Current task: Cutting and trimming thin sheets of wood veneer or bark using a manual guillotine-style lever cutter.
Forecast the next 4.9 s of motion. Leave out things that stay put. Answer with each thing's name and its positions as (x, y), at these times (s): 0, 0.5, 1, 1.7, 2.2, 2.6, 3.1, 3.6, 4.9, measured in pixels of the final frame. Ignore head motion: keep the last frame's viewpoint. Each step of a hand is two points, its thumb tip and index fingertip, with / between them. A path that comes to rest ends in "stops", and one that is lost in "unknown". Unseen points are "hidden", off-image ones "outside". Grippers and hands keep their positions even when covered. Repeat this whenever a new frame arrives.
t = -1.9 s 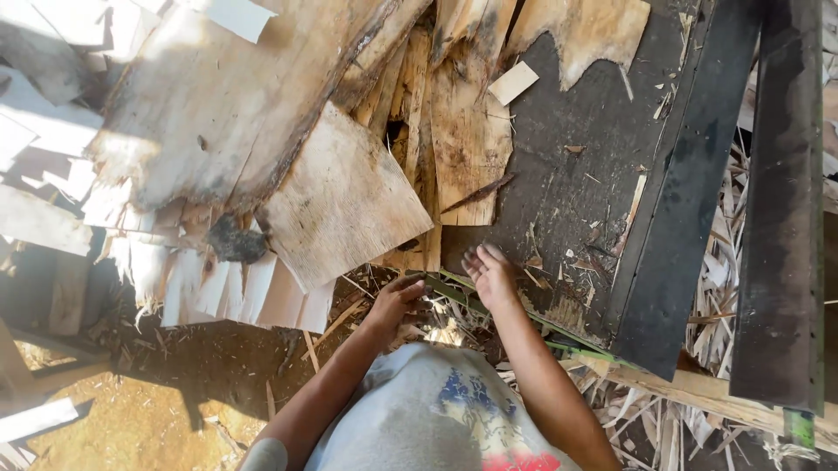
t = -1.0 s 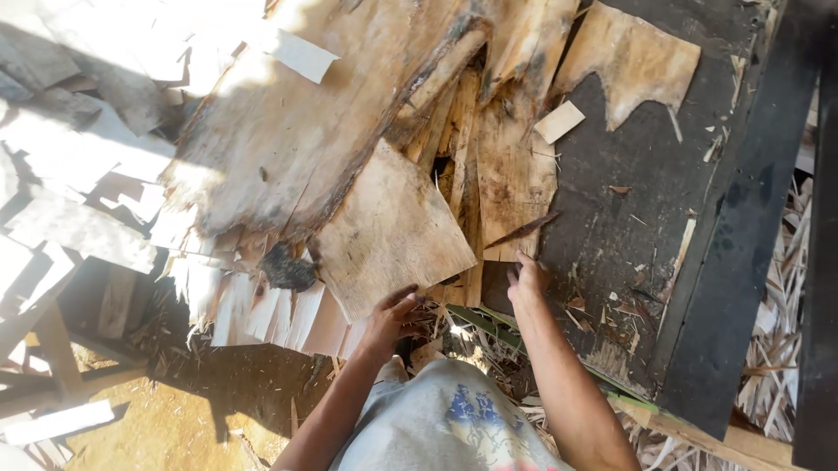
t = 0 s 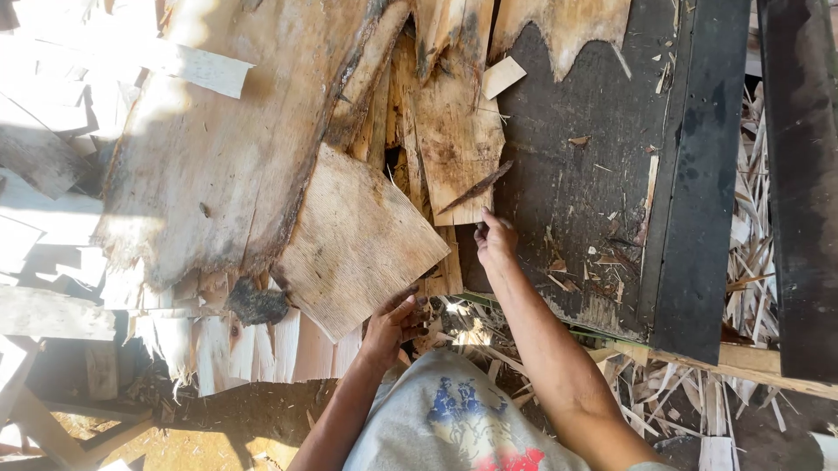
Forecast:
long forked veneer strip: (458, 131) (467, 196) (479, 360) outside outside outside outside (807, 321) (791, 290)
green cutter lever with steel blade: (807, 196) (807, 196) (807, 196) (807, 196) (807, 196) (807, 196) (807, 196) (798, 304) (713, 272)
small rectangular veneer offcut: (503, 77) (515, 147) (502, 166) stops
left hand: (411, 298)/(417, 288) (445, 294)/(446, 287) (487, 311)/(491, 316) (520, 354)/(485, 313) (524, 335)/(524, 317) (590, 364)/(582, 360) (613, 341)/(607, 334) (604, 305)/(591, 299) (600, 280)/(599, 266)
right hand: (485, 210)/(493, 214) (525, 331)/(525, 332) (512, 378)/(516, 349) (558, 440)/(556, 402) (612, 449)/(609, 412) (638, 422)/(629, 413) (661, 415)/(653, 408) outside/(782, 442) (652, 430)/(670, 412)

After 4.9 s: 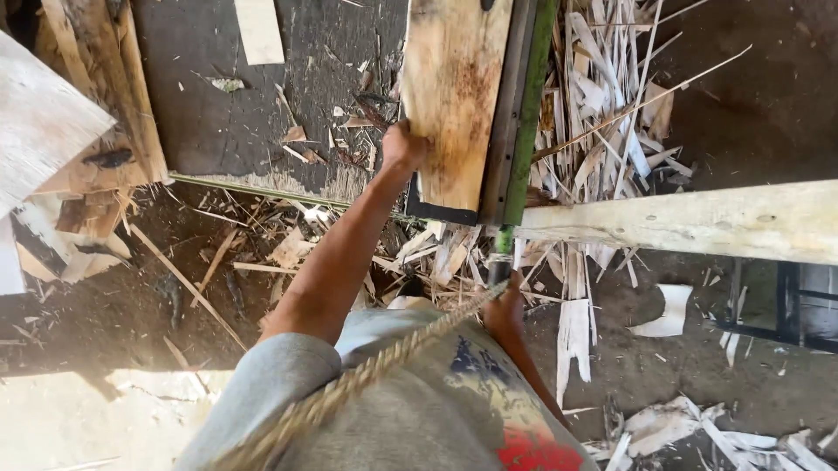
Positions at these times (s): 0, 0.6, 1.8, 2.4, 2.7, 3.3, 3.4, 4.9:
long forked veneer strip: (452, 85) (417, 80) (296, 77) (308, 67) (282, 90) (254, 61) (261, 50) (390, 76)
green cutter lever with steel blade: (524, 111) (541, 92) (538, 78) (546, 65) (559, 77) (547, 117) (557, 120) (554, 97)
left hand: (417, 147)/(419, 131) (388, 148)/(380, 133) (309, 148)/(331, 150) (285, 101)/(293, 108) (279, 123)/(289, 129) (324, 106)/(271, 102) (306, 89)/(280, 84) (352, 95)/(333, 87)
right hand: (484, 293)/(505, 273) (505, 304)/(522, 273) (501, 302)/(523, 285) (508, 304)/(531, 283) (523, 311)/(549, 286) (510, 307)/(542, 278) (518, 311)/(548, 283) (510, 291)/(530, 277)

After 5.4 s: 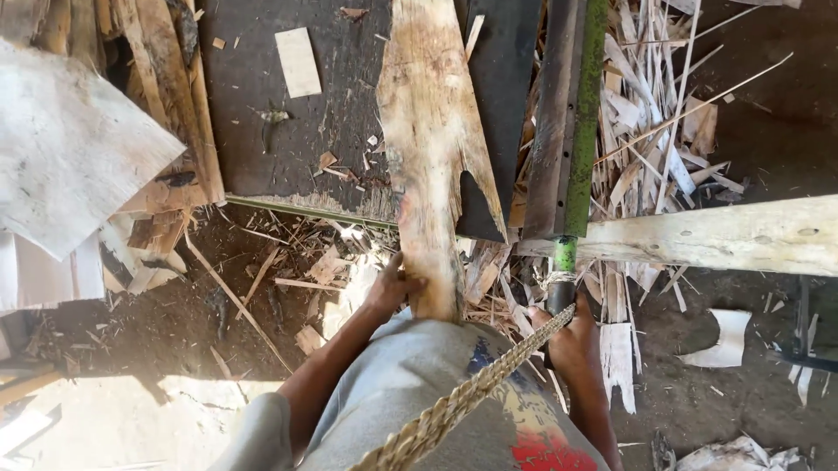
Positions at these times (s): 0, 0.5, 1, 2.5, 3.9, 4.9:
long forked veneer strip: (429, 124) (472, 116) (474, 111) (467, 114) (422, 110) (216, 124)
green cutter lever with steel blade: (572, 124) (578, 147) (583, 149) (572, 143) (559, 138) (456, 118)
left hand: (422, 278)/(408, 252) (419, 233)/(408, 201) (426, 227)/(414, 198) (417, 205)/(409, 191) (372, 242)/(362, 229) (338, 296)/(336, 279)
right hand: (532, 311)/(553, 301) (529, 317)/(553, 299) (531, 319)/(554, 297) (533, 306)/(554, 288) (531, 306)/(549, 297) (394, 294)/(387, 283)

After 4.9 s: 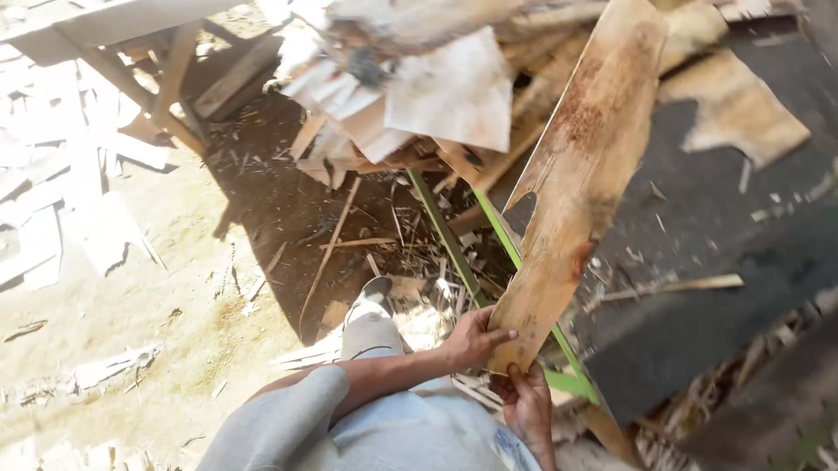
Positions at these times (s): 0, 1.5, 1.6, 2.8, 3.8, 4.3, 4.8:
large bark-edged veneer sheet: (419, 16) (419, 16) (419, 16) (419, 16) (419, 16) outside outside
left hand: (512, 332)/(515, 317) (453, 248)/(459, 242) (457, 249)/(463, 244) (420, 85)/(406, 52) (386, 60)/(377, 48) (359, 9)/(354, 2) outside
right hand: (513, 365)/(514, 352) (456, 302)/(459, 294) (455, 304)/(460, 294) (479, 192)/(477, 184) (438, 86)/(458, 102) (455, 44)/(453, 57) (496, 22)/(501, 33)

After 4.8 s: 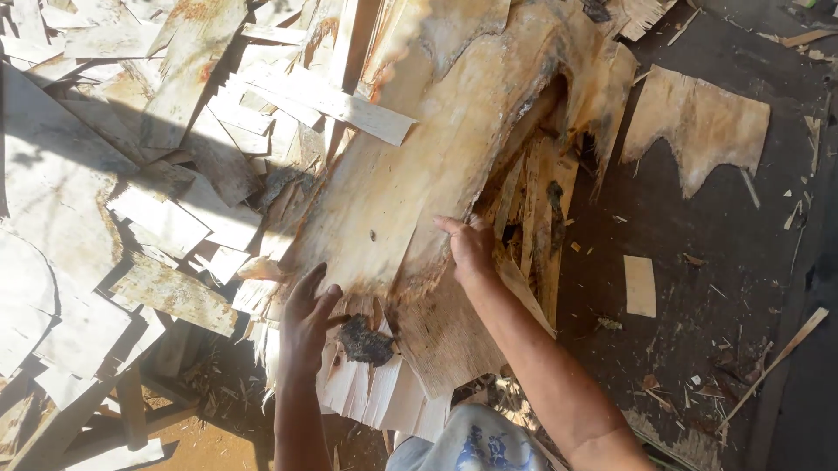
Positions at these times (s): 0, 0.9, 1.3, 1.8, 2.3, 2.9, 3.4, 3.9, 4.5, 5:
large bark-edged veneer sheet: (419, 164) (589, 254) (677, 248) (701, 331) (707, 353) (744, 388) (763, 391) (693, 317) (484, 293) (456, 280)
short pointed veneer scrap: (461, 26) (461, 26) (461, 26) (461, 26) (593, 168) (374, 95) (331, 191) stops
left hand: (329, 284)/(316, 264) (533, 346)/(505, 321) (613, 320)/(627, 333) (561, 265)/(546, 273) (576, 237)/(579, 241) (408, 132)/(408, 140) (624, 469)/outside (564, 344)/(561, 320) (364, 315)/(354, 283) (564, 307)/(552, 269)
right hand: (440, 220)/(449, 224) (671, 321)/(672, 315) (716, 388)/(715, 376) outside outside outside outside (721, 442)/(714, 432) (536, 438)/(536, 423) (722, 323)/(758, 328)

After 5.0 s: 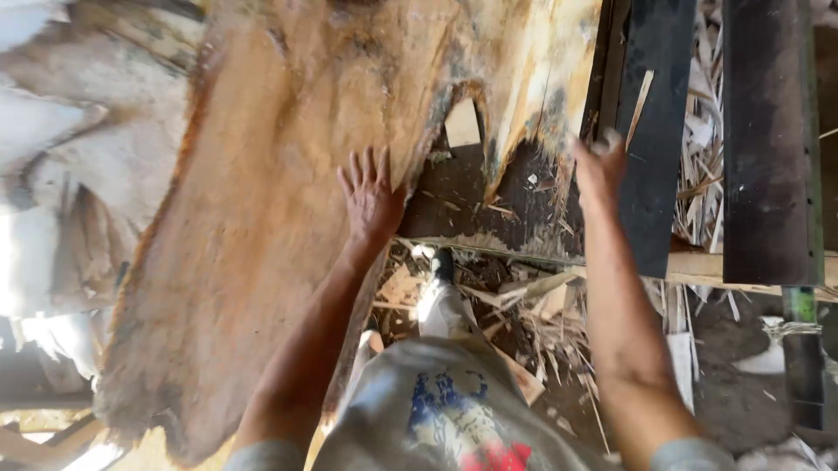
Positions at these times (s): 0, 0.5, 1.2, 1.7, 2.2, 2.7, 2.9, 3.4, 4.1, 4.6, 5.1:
large bark-edged veneer sheet: (268, 196) (287, 186) (291, 196) (284, 203) (278, 215) (275, 214) (273, 207) (277, 233) (329, 212) (388, 192) (605, 180)
narrow ragged yellowish veneer strip: (550, 79) (545, 65) (540, 44) (523, 31) (529, 36) outside outside hidden hidden hidden hidden
left hand: (409, 178)/(383, 140) (432, 138)/(412, 105) (424, 139)/(412, 109) (419, 134)/(406, 106) (410, 128)/(402, 101) (409, 126)/(399, 96) (413, 124)/(401, 98) (401, 150)/(387, 117) (210, 312)/(191, 313) (299, 332)/(297, 316) (484, 310)/(472, 298)
right hand: (568, 135)/(605, 126) (539, 134)/(564, 121) (520, 108)/(573, 95) (499, 118)/(551, 66) (517, 116)/(533, 83) (631, 71)/(653, 28) (612, 1)/outside (461, 172)/(453, 171) (387, 314)/(385, 303) (446, 332)/(451, 319) (626, 329)/(633, 310)

